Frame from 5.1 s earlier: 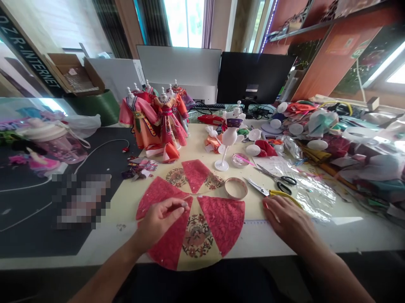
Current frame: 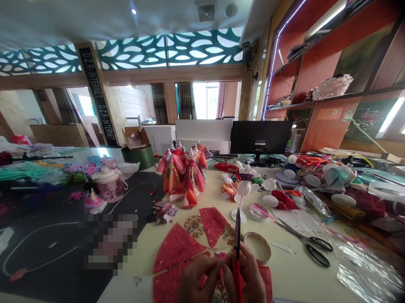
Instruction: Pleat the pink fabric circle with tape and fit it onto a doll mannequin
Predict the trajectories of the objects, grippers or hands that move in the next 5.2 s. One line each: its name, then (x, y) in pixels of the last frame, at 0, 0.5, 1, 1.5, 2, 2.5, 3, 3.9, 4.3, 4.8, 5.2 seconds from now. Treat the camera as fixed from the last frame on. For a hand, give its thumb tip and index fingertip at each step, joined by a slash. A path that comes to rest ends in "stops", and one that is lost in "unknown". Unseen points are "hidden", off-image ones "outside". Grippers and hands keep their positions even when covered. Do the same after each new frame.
red and yellow handled scissors: (237, 259) (236, 266) (235, 262) (250, 289) outside outside (241, 302) outside outside (286, 302) (317, 273)
left hand: (221, 266)/(225, 267) (217, 265)/(220, 263) (221, 268)/(221, 273) (208, 256)/(209, 266) (214, 263)/(216, 272) (214, 264)/(216, 273) (214, 263)/(216, 270) (216, 280)/(217, 259) (217, 277)/(220, 261) (214, 264)/(210, 249) (215, 265)/(212, 250)
right hand: (225, 263)/(235, 243) (222, 265)/(232, 245) (225, 266)/(230, 242) outside/(237, 264) outside/(234, 282) outside/(233, 285) outside/(234, 283) outside/(244, 289) outside/(247, 295) outside/(279, 283) (315, 280)/(314, 260)

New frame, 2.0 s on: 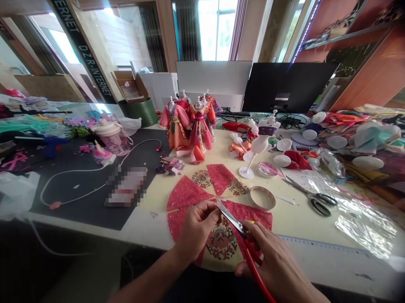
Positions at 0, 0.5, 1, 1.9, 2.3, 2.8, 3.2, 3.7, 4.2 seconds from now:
red and yellow handled scissors: (246, 237) (246, 237) (246, 237) (255, 239) (256, 241) (284, 238) (317, 220) (311, 216) (311, 216)
left hand: (223, 208)/(224, 215) (223, 209)/(224, 216) (223, 208)/(224, 214) (224, 221)/(225, 205) (225, 219)/(229, 207) (223, 209)/(218, 197) (224, 210)/(220, 198) (227, 211)/(222, 199) (235, 221)/(232, 203)
right hand: (237, 258)/(239, 222) (235, 257)/(238, 224) (234, 258)/(240, 223) (255, 248)/(248, 227) (255, 257)/(250, 231) (284, 250)/(280, 225) (313, 225)/(317, 211) (294, 223)/(289, 216) (240, 226)/(236, 228)

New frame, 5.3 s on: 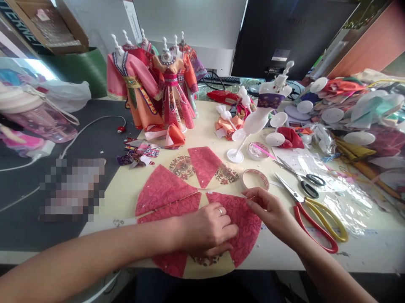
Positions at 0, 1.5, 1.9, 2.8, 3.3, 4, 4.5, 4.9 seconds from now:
pink tweezers: (264, 151) (264, 151) (264, 151) (264, 151) (264, 151) (272, 146) (267, 157) (271, 156)
left hand: (233, 247)/(231, 232) (234, 237)/(224, 226) (233, 236)/(222, 227) (235, 243)/(223, 227) (234, 242)/(223, 227) stops
right hand: (245, 200)/(245, 202) (227, 195)/(230, 203) (226, 194)/(229, 204) (237, 202)/(227, 202) (255, 173)/(251, 174) (270, 151)/(271, 149) (264, 159)/(266, 160) (268, 156)/(268, 157)

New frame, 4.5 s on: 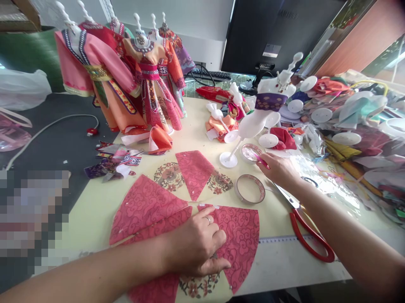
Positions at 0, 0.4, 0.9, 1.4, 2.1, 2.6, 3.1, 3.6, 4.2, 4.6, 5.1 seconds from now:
thin tape roll: (252, 153) (259, 148) (264, 146) (263, 166) (139, 189) (99, 204) (104, 200) stops
wider tape roll: (251, 189) (251, 189) (251, 189) (251, 189) (251, 189) (251, 189) (251, 189) (251, 185) (253, 158) (251, 154) (248, 151)
pink tweezers: (261, 161) (266, 160) (273, 154) (264, 185) (135, 209) (88, 195) (259, 202) (259, 204) (257, 171) (254, 166) (253, 160)
right hand: (259, 163)/(260, 164) (263, 160)/(262, 161) (265, 157)/(268, 163) (273, 185)/(267, 186) (156, 198)/(159, 206) (109, 194)/(113, 197) (254, 207)/(249, 199) (258, 203)/(255, 201) (254, 170)/(257, 176) (253, 164)/(256, 170) (253, 160)/(253, 164)

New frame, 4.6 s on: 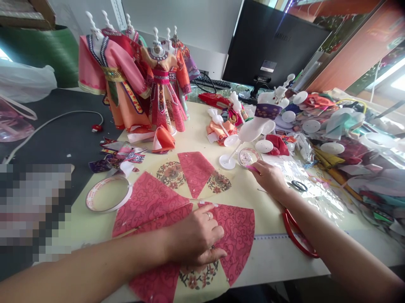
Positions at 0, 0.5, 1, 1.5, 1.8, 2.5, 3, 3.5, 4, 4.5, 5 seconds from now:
pink tweezers: (251, 168) (251, 163) (251, 162) (251, 162) (251, 162) (253, 164) (258, 163) (265, 158) (259, 158) (256, 154) (254, 157)
right hand: (250, 167)/(253, 173) (250, 163)/(250, 167) (250, 162)/(252, 168) (250, 162)/(253, 168) (249, 162)/(253, 168) (250, 163)/(255, 170) (252, 162)/(254, 161) (259, 159)/(261, 163) (254, 158)/(257, 162) (254, 152)/(254, 152) (253, 153)/(254, 154)

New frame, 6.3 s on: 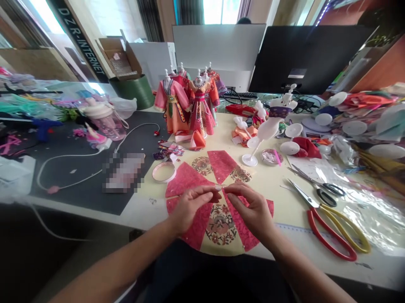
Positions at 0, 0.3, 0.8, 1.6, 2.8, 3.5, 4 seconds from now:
thin tape roll: (164, 172) (164, 172) (164, 172) (164, 172) (165, 170) (185, 177) (187, 177)
left hand: (213, 193)/(219, 189) (213, 202)/(218, 199) (200, 197)/(204, 194) (187, 194)/(194, 188) (170, 176)/(170, 181) (189, 192)/(193, 191) (190, 194)/(194, 192)
right hand: (230, 194)/(224, 192) (221, 201)/(219, 202) (214, 202)/(215, 208) (192, 188)/(189, 190) (201, 191)/(199, 195) (198, 187)/(203, 193) (198, 186)/(204, 194)

